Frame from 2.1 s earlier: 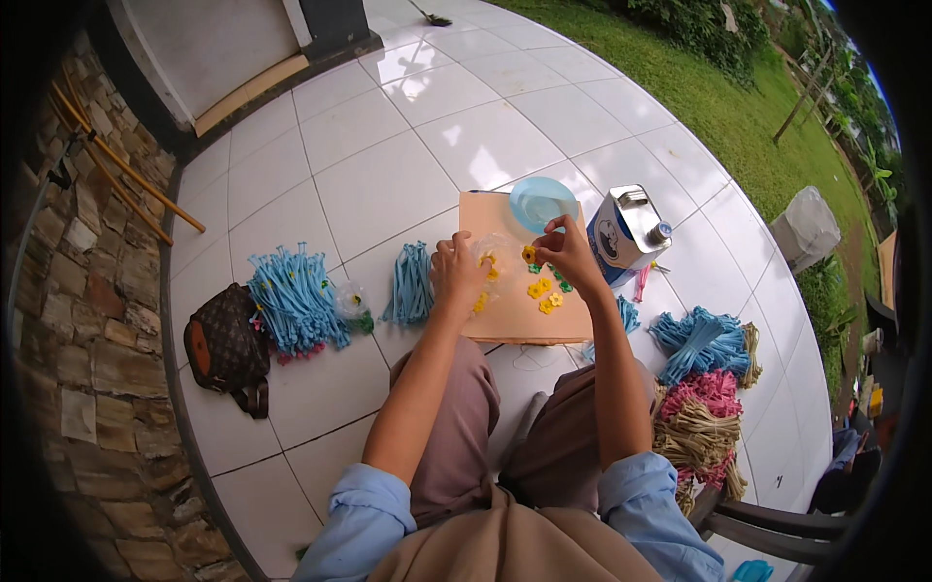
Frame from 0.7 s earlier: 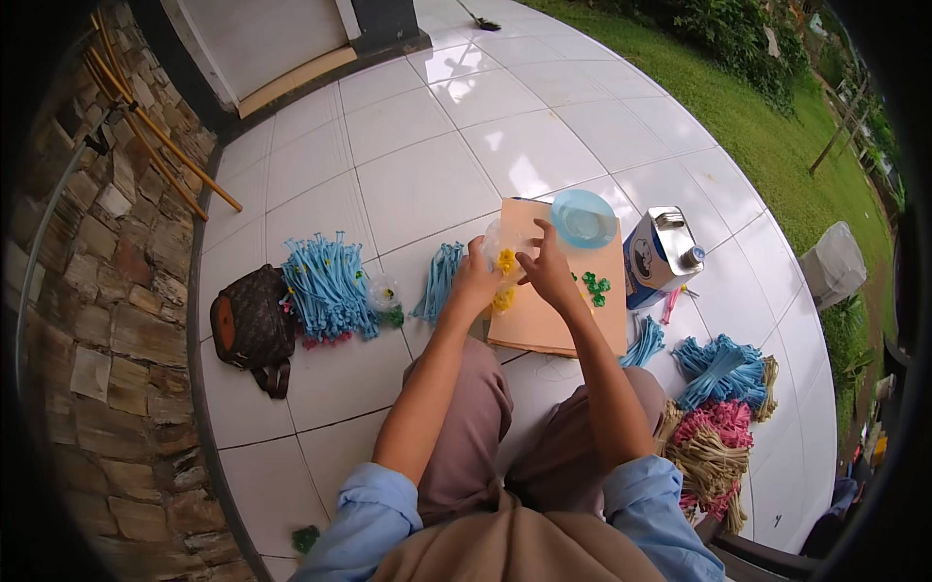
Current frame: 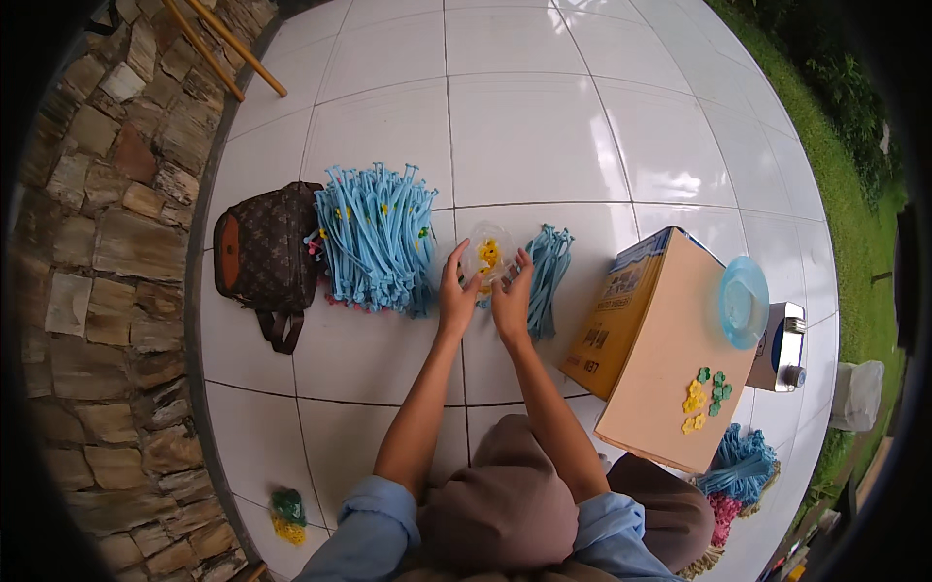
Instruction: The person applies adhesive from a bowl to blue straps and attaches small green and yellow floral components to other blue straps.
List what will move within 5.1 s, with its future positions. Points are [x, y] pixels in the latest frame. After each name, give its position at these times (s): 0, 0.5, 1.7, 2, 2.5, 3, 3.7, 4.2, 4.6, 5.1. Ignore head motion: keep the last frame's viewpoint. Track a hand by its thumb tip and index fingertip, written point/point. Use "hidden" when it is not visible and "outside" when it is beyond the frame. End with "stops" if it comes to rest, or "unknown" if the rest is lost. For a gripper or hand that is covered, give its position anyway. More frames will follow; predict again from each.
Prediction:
small green flower: hidden hidden [700, 349] [717, 334] [725, 321] [738, 319] [700, 330] [697, 331] stops
small green flower: [719, 378] [719, 378] [719, 378] [719, 378] [719, 378] [719, 378] [719, 378] [717, 369] [717, 336] [716, 323]
left hand: [483, 275]/[470, 239] [512, 225]/[508, 199] [689, 337]/[689, 327] [701, 320]/[700, 313] [709, 308]/[708, 301] [721, 305]/[718, 297] [689, 311]/[686, 306] [707, 327]/[708, 311] [708, 325]/[710, 317] [707, 310]/[708, 304]
right hand: [500, 280]/[524, 250] [577, 237]/[602, 197] [714, 328]/[729, 311] [719, 328]/[731, 311] [740, 332]/[744, 314] [748, 345]/[744, 324] [740, 354]/[752, 340] [717, 358]/[734, 341] [735, 341]/[744, 322] [732, 336]/[734, 318]

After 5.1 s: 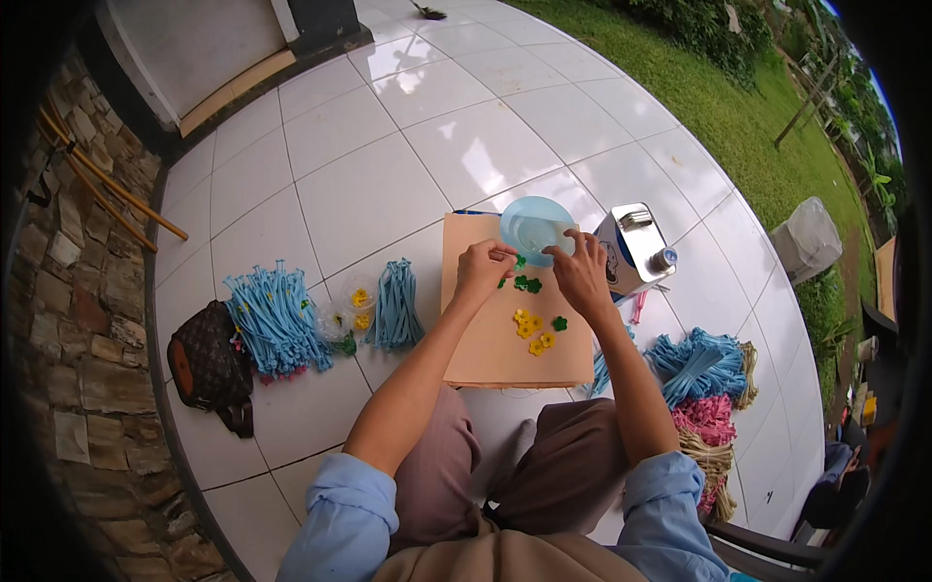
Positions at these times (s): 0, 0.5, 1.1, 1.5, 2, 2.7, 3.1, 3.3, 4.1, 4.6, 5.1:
small green flower: [520, 262] [524, 252] [511, 252] [488, 262] hidden hidden hidden hidden hidden hidden [485, 261]
small green flower: [534, 285] [534, 285] [534, 285] [536, 285] [536, 269] [518, 253] [521, 253] [525, 255] [503, 251] [509, 268] [538, 287]
small green flower: [521, 282] [521, 282] [521, 282] [521, 282] [521, 282] [521, 282] [521, 282] [521, 282] [521, 282] [525, 281] [550, 258]
left hand: [513, 258]/[514, 254] [515, 248]/[518, 244] [504, 248]/[507, 244] [481, 251]/[479, 250] [516, 249]/[516, 243] [510, 249]/[508, 243] [513, 249]/[511, 244] [517, 250]/[514, 244] [500, 247]/[496, 244] [504, 259]/[499, 255] [542, 261]/[537, 254]
right hand: [560, 265]/[551, 250] [553, 266]/[532, 252] [557, 260]/[550, 247] [546, 280]/[541, 266] [543, 269]/[549, 251] [543, 267]/[545, 250] [552, 260]/[541, 247] [550, 263]/[534, 254] [546, 270]/[540, 260] [534, 281]/[533, 262] [549, 260]/[570, 243]

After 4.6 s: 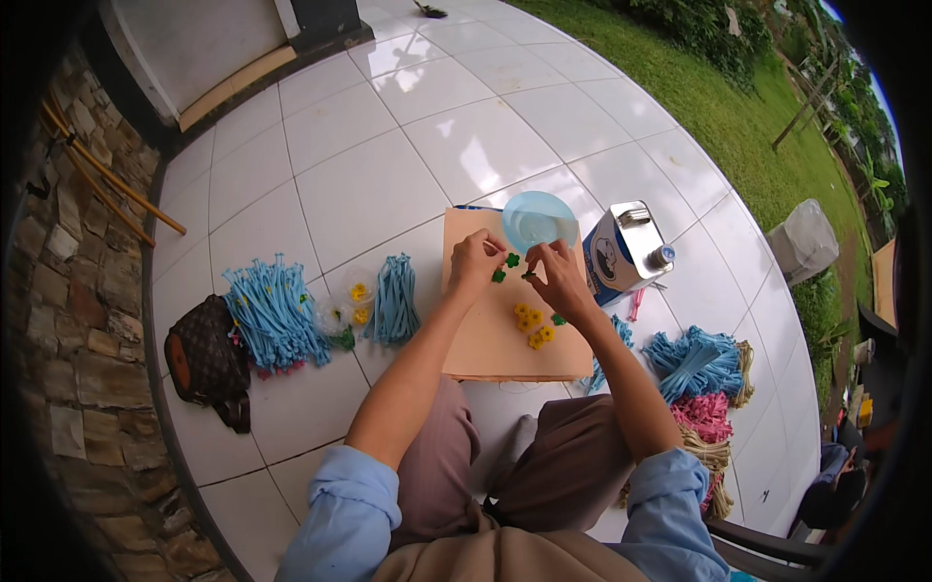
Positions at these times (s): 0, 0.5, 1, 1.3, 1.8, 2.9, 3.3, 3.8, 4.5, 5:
small green flower: [513, 260] [541, 278] stops
small green flower: [526, 276] [551, 254] [522, 238] [523, 240] [526, 242] [551, 274] hidden hidden [548, 280] [548, 280]
small green flower: [558, 319] [558, 319] [558, 319] [558, 319] [558, 319] [558, 319] [558, 317] [549, 270] [521, 242] [527, 243]
left hand: [505, 255]/[500, 251] [543, 256]/[538, 250] [520, 240]/[515, 239] [517, 240]/[512, 235] [518, 242]/[519, 236] [541, 266]/[542, 259] [537, 263]/[538, 261] [549, 279]/[548, 266] [513, 243]/[510, 236] [519, 244]/[522, 235]
right hand: [535, 276]/[534, 258] [550, 256]/[570, 239] [564, 254]/[553, 239] [566, 258]/[549, 246] [556, 251]/[539, 241] [590, 247]/[589, 236] [563, 305]/[566, 291] [560, 262]/[573, 249] [561, 257]/[545, 244] [556, 255]/[537, 244]

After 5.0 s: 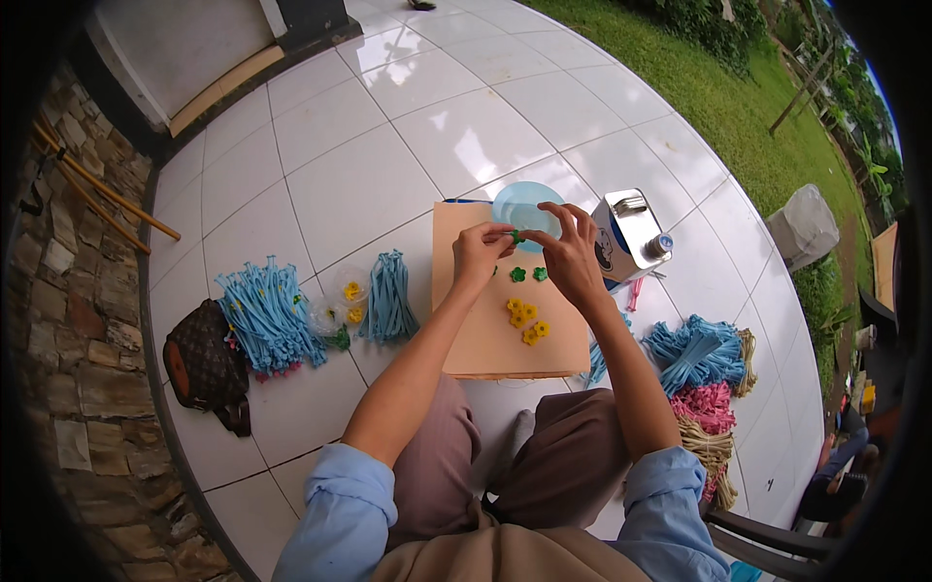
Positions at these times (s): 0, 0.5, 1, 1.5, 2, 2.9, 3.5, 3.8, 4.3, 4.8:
small green flower: [517, 236] [517, 237] [496, 252] [492, 249] [492, 249] [492, 249] [492, 249] [492, 249] [492, 249] hidden
small yellow flower: [513, 304] [513, 304] [513, 304] [516, 304] [525, 255] [505, 234] [507, 231] [505, 237] [494, 294] [493, 296]
small yellow flower: [527, 311] [527, 311] [527, 311] [527, 311] [527, 311] [527, 311] [527, 311] [527, 311] [525, 311] [524, 272]
left hand: [509, 237]/[512, 227] [508, 239]/[511, 229] [488, 247]/[488, 244] [476, 225]/[474, 224] [523, 242]/[523, 240] [495, 231]/[498, 225] [497, 230]/[501, 225] [496, 235]/[500, 228] [489, 283]/[492, 275] [520, 267]/[520, 258]
right hand: [548, 246]/[528, 236] [550, 247]/[534, 235] [534, 285]/[528, 270] [516, 298]/[514, 278] [535, 244]/[547, 224] [546, 244]/[525, 230] [536, 245]/[516, 234] [544, 242]/[529, 231] [529, 305]/[522, 283] [533, 273]/[544, 248]

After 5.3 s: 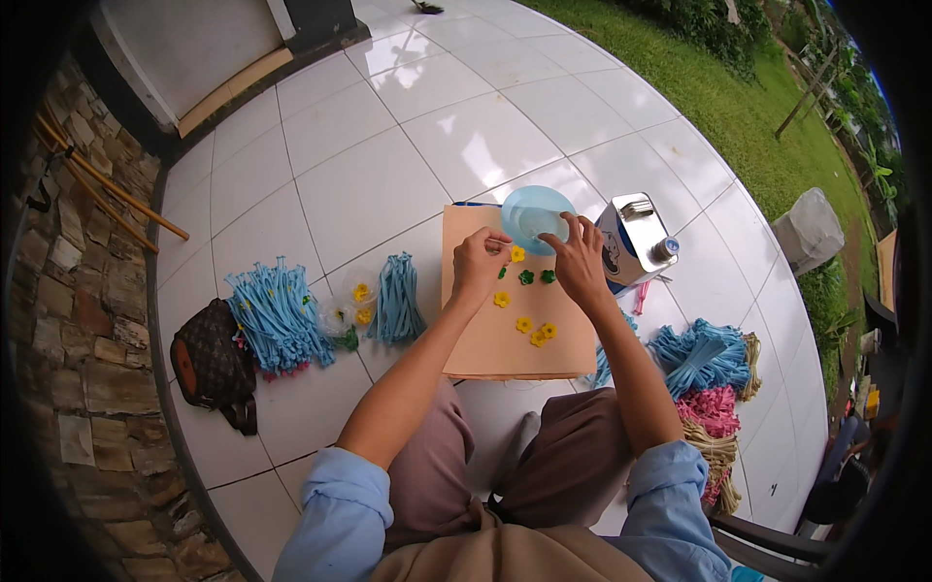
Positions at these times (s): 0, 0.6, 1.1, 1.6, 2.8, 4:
small yellow flower: [517, 253] [512, 251] [512, 246] [515, 246] hidden [479, 288]
small yellow flower: [523, 324] [523, 324] [523, 324] [523, 324] [527, 265] [507, 243]
left hand: [507, 247]/[506, 240] [504, 246]/[503, 239] [505, 244]/[501, 233] [507, 244]/[500, 232] [522, 272]/[522, 262] [501, 241]/[503, 234]
right hand: [561, 252]/[545, 236] [559, 253]/[541, 240] [548, 254]/[528, 244] [543, 254]/[526, 246] [534, 262]/[547, 241] [541, 245]/[524, 231]

